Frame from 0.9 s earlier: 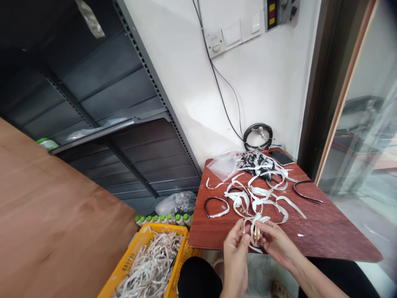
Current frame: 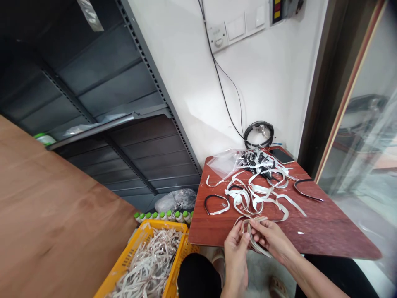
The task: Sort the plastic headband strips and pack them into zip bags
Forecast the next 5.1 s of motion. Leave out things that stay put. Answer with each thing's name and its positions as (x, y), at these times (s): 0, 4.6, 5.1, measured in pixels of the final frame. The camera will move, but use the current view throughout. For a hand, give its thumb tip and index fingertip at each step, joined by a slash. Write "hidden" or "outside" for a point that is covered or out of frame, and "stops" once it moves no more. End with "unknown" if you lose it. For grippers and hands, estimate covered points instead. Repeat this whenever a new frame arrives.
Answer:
clear zip bag: (225, 164) (235, 151) (225, 176)
left hand: (248, 233)/(243, 219) (219, 157)/(220, 159) unknown

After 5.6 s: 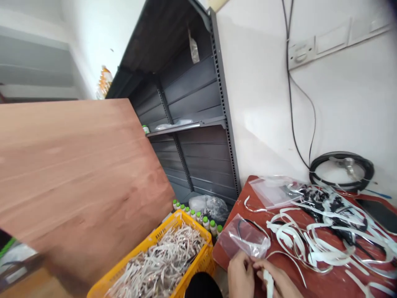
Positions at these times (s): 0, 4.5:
bunch of white headband strips: (269, 283) (245, 273)
clear zip bag: (246, 240) (270, 292)
left hand: (249, 262)/(255, 268) outside/(270, 288)
right hand: (264, 285)/(251, 270) (282, 286)/(279, 286)

